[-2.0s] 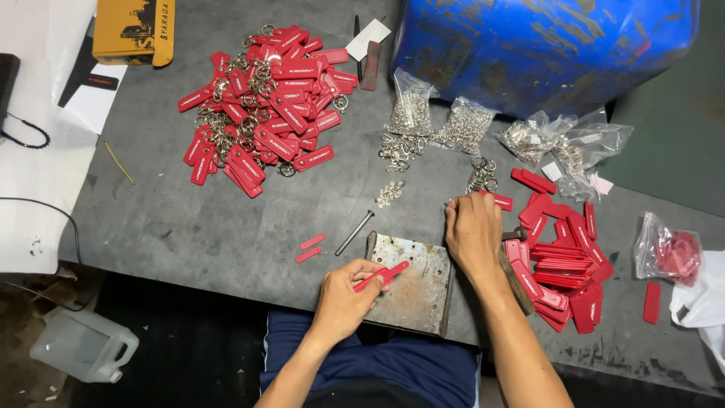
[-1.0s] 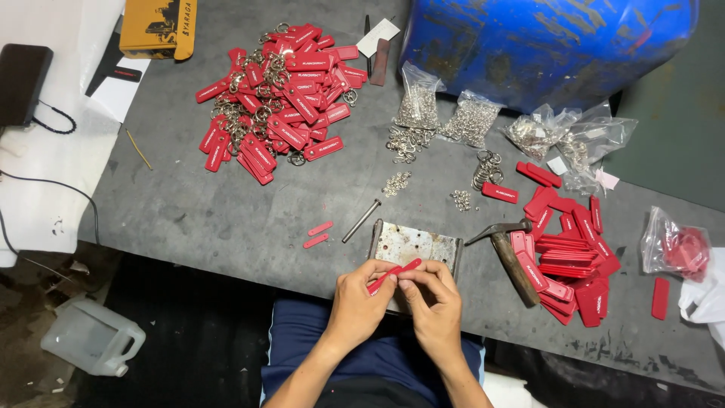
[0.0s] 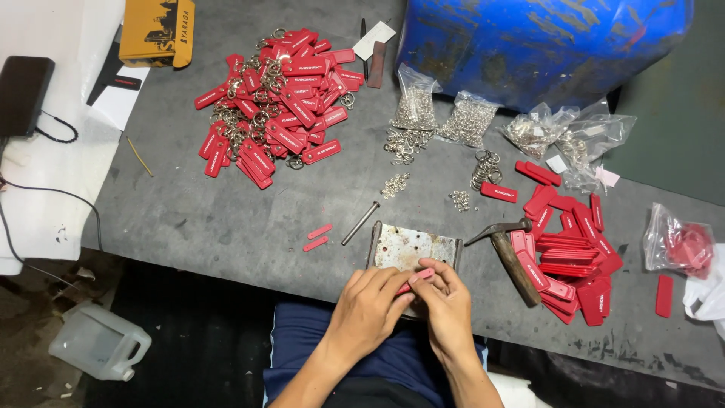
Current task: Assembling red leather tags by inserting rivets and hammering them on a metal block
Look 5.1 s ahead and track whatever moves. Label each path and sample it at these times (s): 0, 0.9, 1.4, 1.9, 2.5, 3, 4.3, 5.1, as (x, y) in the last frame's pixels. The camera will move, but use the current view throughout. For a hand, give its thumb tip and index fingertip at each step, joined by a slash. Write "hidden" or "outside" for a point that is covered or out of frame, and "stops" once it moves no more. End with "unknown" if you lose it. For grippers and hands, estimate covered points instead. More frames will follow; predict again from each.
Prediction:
red leather tag with strap: (410, 282) (389, 279) (387, 255) (385, 243) (367, 237) (366, 236) (391, 287) (402, 294)
metal key ring: hidden hidden hidden (438, 210) hidden hidden hidden (435, 291)
small metal connector loop: hidden hidden hidden hidden hidden (415, 169) (410, 276) (420, 292)
left hand: (411, 294)/(413, 275) (389, 276)/(398, 284) (388, 253)/(395, 266) (387, 240)/(394, 251) (367, 235)/(374, 245) (367, 235)/(373, 244) (397, 286)/(399, 304) (404, 292)/(396, 305)
right hand: (413, 279)/(420, 263) (413, 268)/(410, 270) (492, 180)/(496, 178) (448, 208)/(441, 212) (415, 157)/(416, 154) (423, 175)/(422, 173) (422, 283)/(413, 283) (415, 294)/(412, 288)

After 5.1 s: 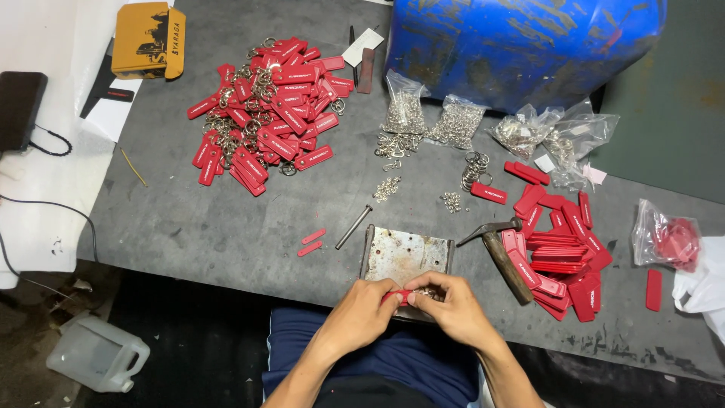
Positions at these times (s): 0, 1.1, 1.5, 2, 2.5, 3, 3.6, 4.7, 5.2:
red leather tag with strap: (395, 297) (398, 290) (402, 288) (404, 289) (398, 289) (402, 288) (409, 280) (395, 268) (407, 270)
steel rivet punch rod: (353, 227) (353, 227) (353, 227) (353, 227) (353, 227) (353, 227) (353, 227) (352, 230) (401, 257)
metal key ring: (428, 292) (424, 290) (426, 287) (428, 288) (426, 285) (425, 283) (436, 282) (424, 272) (425, 273)
small metal connector loop: (413, 295) (415, 287) (420, 288) (421, 288) hidden hidden hidden (419, 272) hidden
left hand: (397, 294)/(390, 308) (396, 287)/(392, 278) (399, 286)/(393, 278) (402, 286)/(394, 278) (399, 287)/(395, 278) (397, 286)/(393, 279) (402, 285)/(403, 284) (357, 235)/(355, 231) (412, 264)/(415, 259)
right hand: (409, 296)/(406, 290) (417, 288)/(414, 282) (408, 213)/(409, 209) (399, 188)/(402, 188) (413, 287)/(414, 287) (416, 288)/(422, 283) (422, 282)/(421, 277) (412, 276)/(416, 264) (413, 276)/(416, 264)

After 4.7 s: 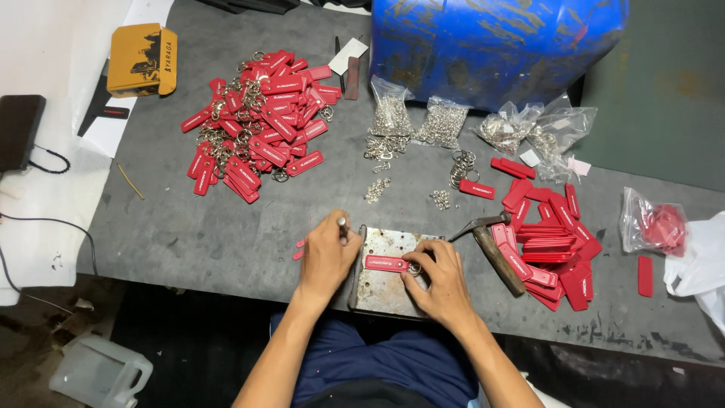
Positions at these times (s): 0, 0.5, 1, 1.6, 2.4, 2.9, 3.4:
steel rivet punch rod: (342, 229) (390, 252) (404, 258) (406, 256) (406, 257) (380, 240) (335, 233)
wooden-handled hammer: (495, 254) (495, 254) (495, 254) (497, 248) (502, 259) (505, 267) (485, 260)
left hand: (347, 234)/(345, 230) (402, 259)/(404, 254) (400, 260)/(409, 261) (400, 259)/(409, 259) (389, 260)/(403, 257) (386, 241)/(390, 241) (397, 263)/(393, 247)
right hand: (403, 272)/(406, 260) (404, 271)/(407, 260) (405, 273)/(409, 260) (496, 256)/(510, 250) (583, 386)/(600, 391) (495, 282)/(510, 277) (419, 275)/(428, 260)

